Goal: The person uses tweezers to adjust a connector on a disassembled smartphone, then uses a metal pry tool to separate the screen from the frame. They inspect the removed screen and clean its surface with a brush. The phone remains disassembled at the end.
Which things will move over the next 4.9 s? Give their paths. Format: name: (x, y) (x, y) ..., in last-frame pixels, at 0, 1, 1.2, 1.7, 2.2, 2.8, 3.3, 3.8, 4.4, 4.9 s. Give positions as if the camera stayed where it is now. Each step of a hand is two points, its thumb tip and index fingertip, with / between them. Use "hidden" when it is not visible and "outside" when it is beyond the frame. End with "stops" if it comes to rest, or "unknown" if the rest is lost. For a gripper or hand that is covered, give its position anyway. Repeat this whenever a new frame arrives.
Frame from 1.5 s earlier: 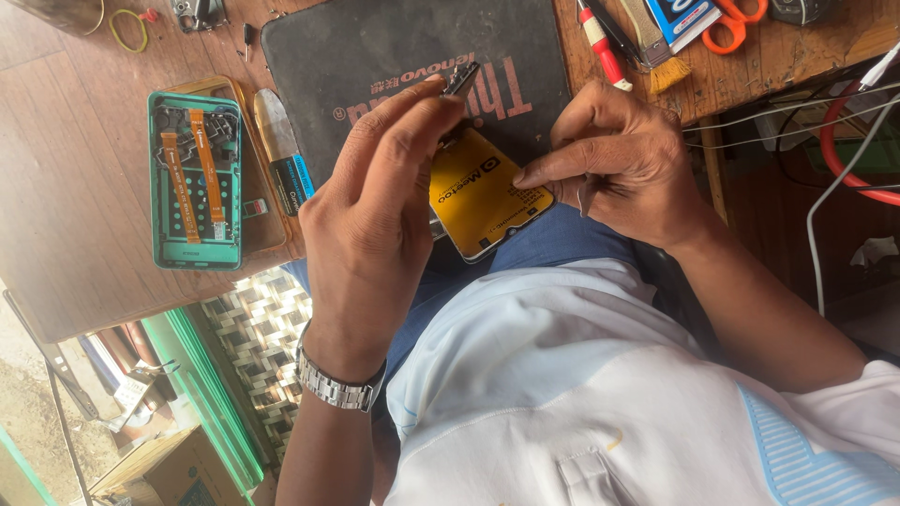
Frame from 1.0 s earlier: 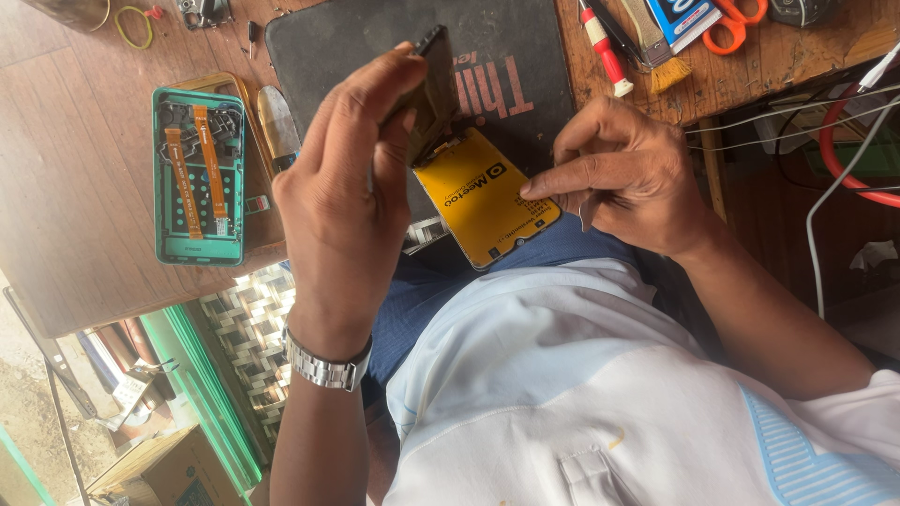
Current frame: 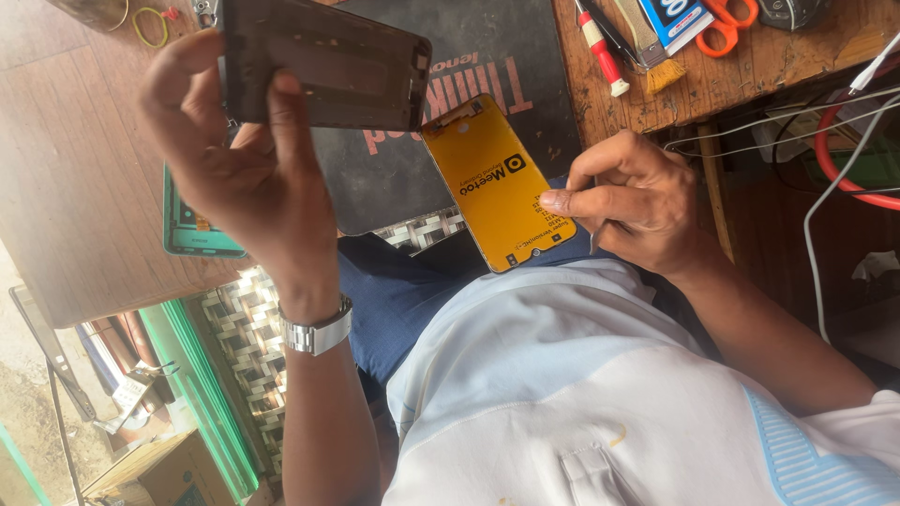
grey phone frame: (326, 66) (292, 88) (291, 86) (292, 89) (335, 109) (381, 124) (410, 126) (412, 123) (396, 118) (394, 116)
yellow-backed phone screen: (498, 183) (514, 188) (515, 188) (516, 188) (512, 163) (500, 133) (484, 129) stops
flat metal pry tool: (595, 239) (641, 262) (642, 261) (638, 258) (585, 236) (569, 199) (569, 194) (491, 65) (472, 79) (475, 79)
left hand: (287, 71)/(219, 54) (237, 117)/(177, 109) (235, 115)/(174, 112) (240, 121)/(177, 120) (308, 148)/(240, 145) (378, 187)/(335, 173) (413, 172)/(386, 184) (417, 159)/(390, 183) (403, 163)/(370, 181) (402, 160)/(368, 181)
right hand: (558, 203)/(551, 212) (570, 213)/(587, 221) (573, 213)/(586, 220) (574, 210)/(584, 216) (568, 194)/(561, 191) (557, 171)/(551, 161) (554, 175)/(537, 163) (474, 64)/(454, 39) (445, 75)/(431, 48) (454, 71)/(433, 50)

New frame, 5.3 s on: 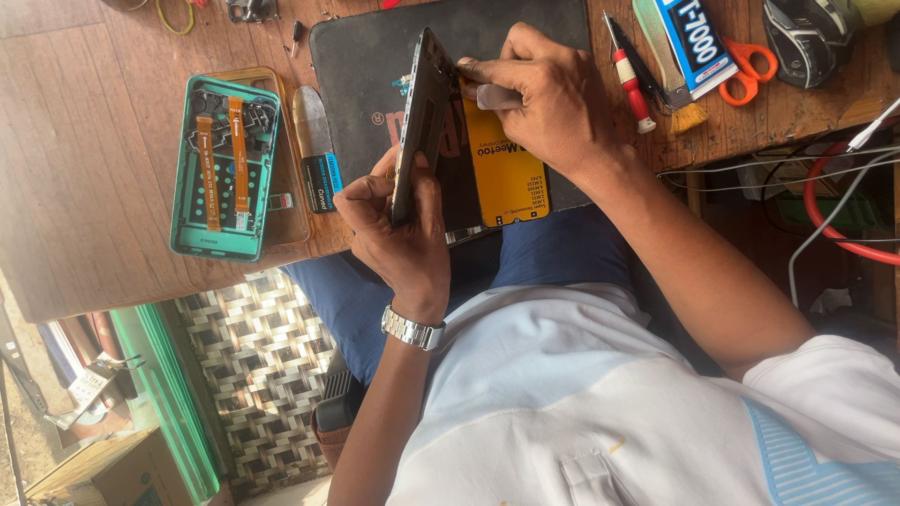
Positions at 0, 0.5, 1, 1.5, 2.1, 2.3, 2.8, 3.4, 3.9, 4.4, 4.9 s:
grey phone frame: (419, 124) (423, 128) (403, 133) (380, 141) (383, 138) (375, 134) (388, 135) (393, 140) stops
flat metal pry tool: (501, 97) (497, 101) (493, 100) (523, 74) (577, 86) (572, 82) (575, 53) (585, 76) stops
left hand: (423, 169)/(388, 184) (424, 171)/(387, 188) (403, 172)/(370, 190) (372, 155)/(337, 179) (368, 159)/(329, 163) (369, 158)/(313, 145) (402, 175)/(323, 128) (456, 220)/(434, 154) (485, 231)/(494, 198) (501, 233)/(515, 207) (485, 176)/(475, 151)
right hand: (475, 88)/(461, 64) (498, 95)/(464, 65) (501, 90)/(464, 63) (491, 75)/(485, 25) (541, 101)/(550, 47) (541, 103)/(553, 38) (563, 79)/(571, 12) (565, 198)/(566, 153) (539, 230)/(534, 169) (537, 227)/(533, 183) (547, 168)/(561, 117)

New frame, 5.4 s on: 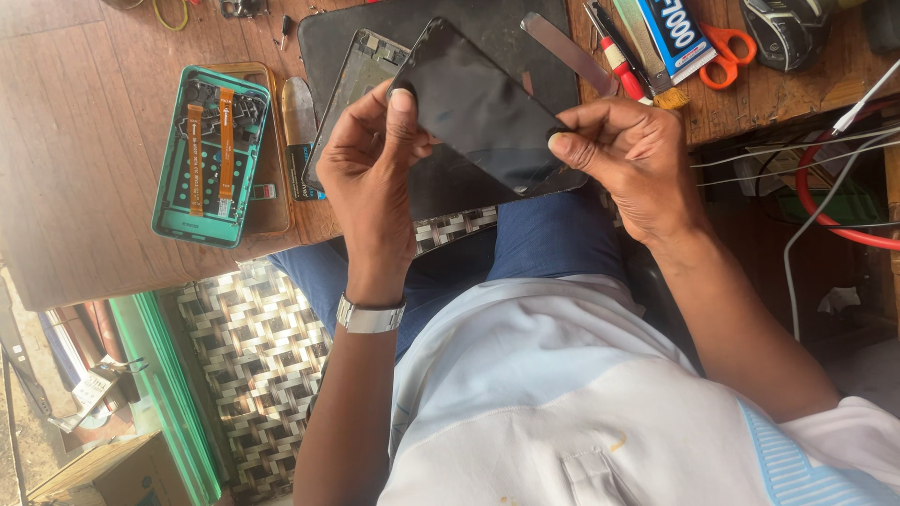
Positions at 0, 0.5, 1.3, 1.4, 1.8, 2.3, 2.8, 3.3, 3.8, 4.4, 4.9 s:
yellow-backed phone screen: (481, 107) (494, 118) (504, 150) (504, 163) (503, 173) (511, 139) (490, 115) (498, 99) (476, 77) (476, 83) (476, 92)
left hand: (406, 101)/(403, 80) (473, 117)/(458, 88) (478, 141)/(476, 106) (473, 132)/(472, 105) (459, 133)/(463, 111) (490, 159)/(493, 141) (471, 138)/(474, 119) (482, 162)/(484, 137) (470, 151)/(466, 119) (475, 158)/(468, 131) (475, 162)/(469, 137)
right hand: (558, 144)/(561, 122) (517, 191)/(518, 173) (531, 117)/(528, 97) (529, 129)/(527, 106) (536, 149)/(531, 131) (550, 116)/(549, 111) (554, 144)/(548, 136) (574, 131)/(559, 129) (566, 165)/(559, 148) (553, 158)/(554, 150) (558, 158)/(558, 155)

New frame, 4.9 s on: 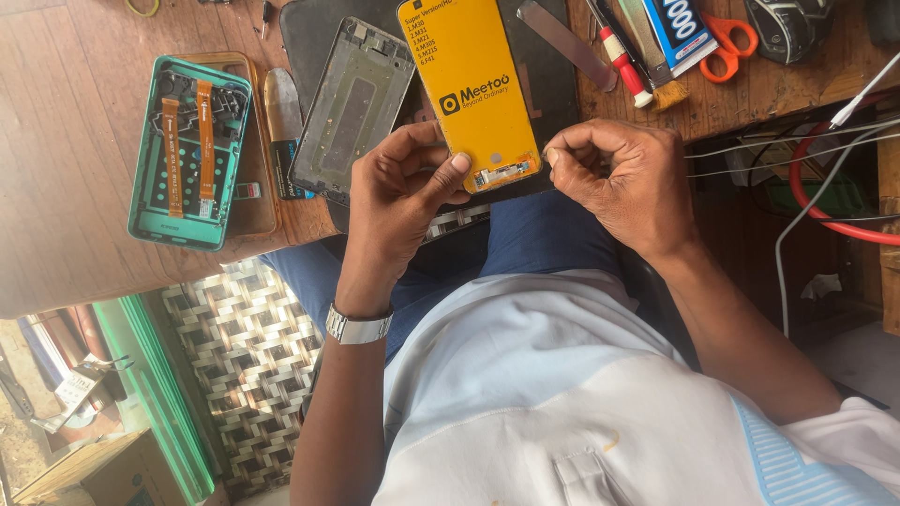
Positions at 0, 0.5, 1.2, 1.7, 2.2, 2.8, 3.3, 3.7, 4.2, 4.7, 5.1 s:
yellow-backed phone screen: (470, 87) (459, 89) (433, 108) (449, 100) (455, 96) (460, 96) (465, 97) (464, 91) (448, 118) (448, 146) (459, 146)
left hand: (468, 161)/(461, 134) (458, 163)/(452, 138) (469, 159)/(456, 116) (474, 165)/(462, 125) (476, 167)/(467, 143) (479, 168)/(469, 147) (482, 169)/(470, 153) (478, 165)/(466, 148) (478, 156)/(465, 115) (466, 170)/(413, 88) (465, 157)/(425, 102)
right hand: (553, 158)/(553, 154) (569, 124)/(566, 124) (551, 162)/(541, 151) (544, 155)/(547, 145) (553, 144)/(548, 131) (550, 144)/(547, 134) (541, 138)/(549, 124) (562, 128)/(560, 122) (547, 165)/(552, 147) (544, 171)/(550, 156) (538, 160)/(547, 145)

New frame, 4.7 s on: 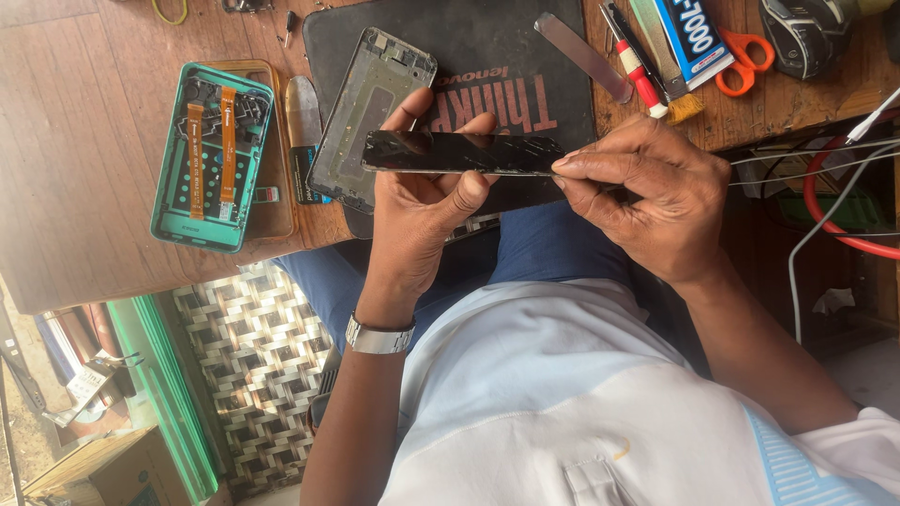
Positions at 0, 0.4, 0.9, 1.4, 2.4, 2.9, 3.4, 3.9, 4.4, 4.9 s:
yellow-backed phone screen: (464, 153) (475, 153) (503, 144) (518, 151) (510, 153) (516, 153) (498, 150) (492, 97) (477, 94) (484, 113)
left hand: (482, 177)/(430, 96) (481, 164)/(442, 109) (475, 162)/(463, 141) (485, 169)/(480, 151) (490, 166)/(483, 150) (486, 166)/(479, 152) (470, 145)/(445, 106) (527, 147)/(521, 129) (505, 131)/(502, 124) (466, 111)/(499, 136)
right hand: (559, 178)/(566, 164) (553, 168)/(562, 153) (569, 145)/(579, 131) (556, 151)/(567, 134) (557, 146)/(565, 135) (571, 144)/(582, 130) (577, 128)/(582, 110) (594, 101)/(590, 101) (556, 183)/(576, 152) (557, 181)/(571, 173)

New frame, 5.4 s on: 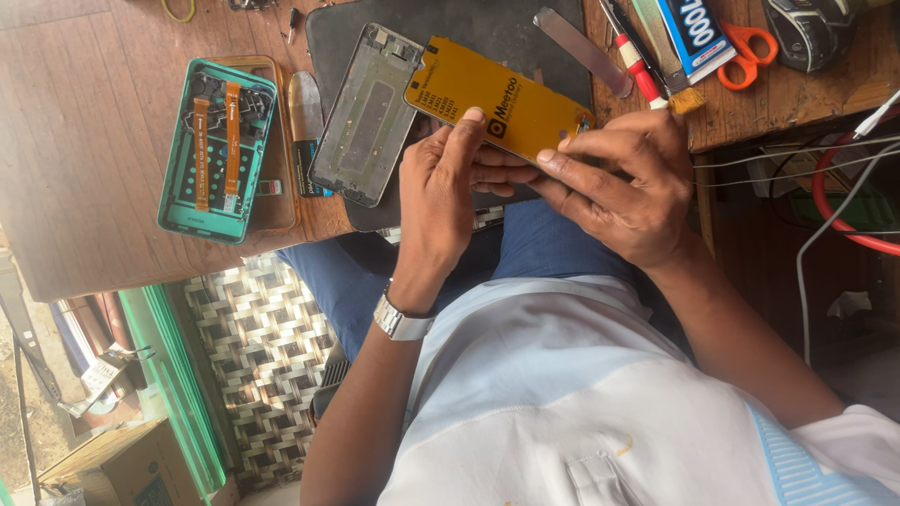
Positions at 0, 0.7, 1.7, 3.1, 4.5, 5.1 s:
yellow-backed phone screen: (499, 103) (510, 114) (531, 192) (506, 169) (490, 80) (488, 78)
left hand: (464, 110)/(506, 136) (461, 115)/(489, 137) (480, 149)/(490, 132) (464, 121)/(464, 106) (472, 160)/(465, 124) (478, 178)/(463, 123)
right hand: (536, 185)/(546, 165) (556, 200)/(576, 147) (561, 119)/(558, 110) (529, 144)/(522, 140) (544, 160)/(534, 139) (548, 150)/(536, 132)

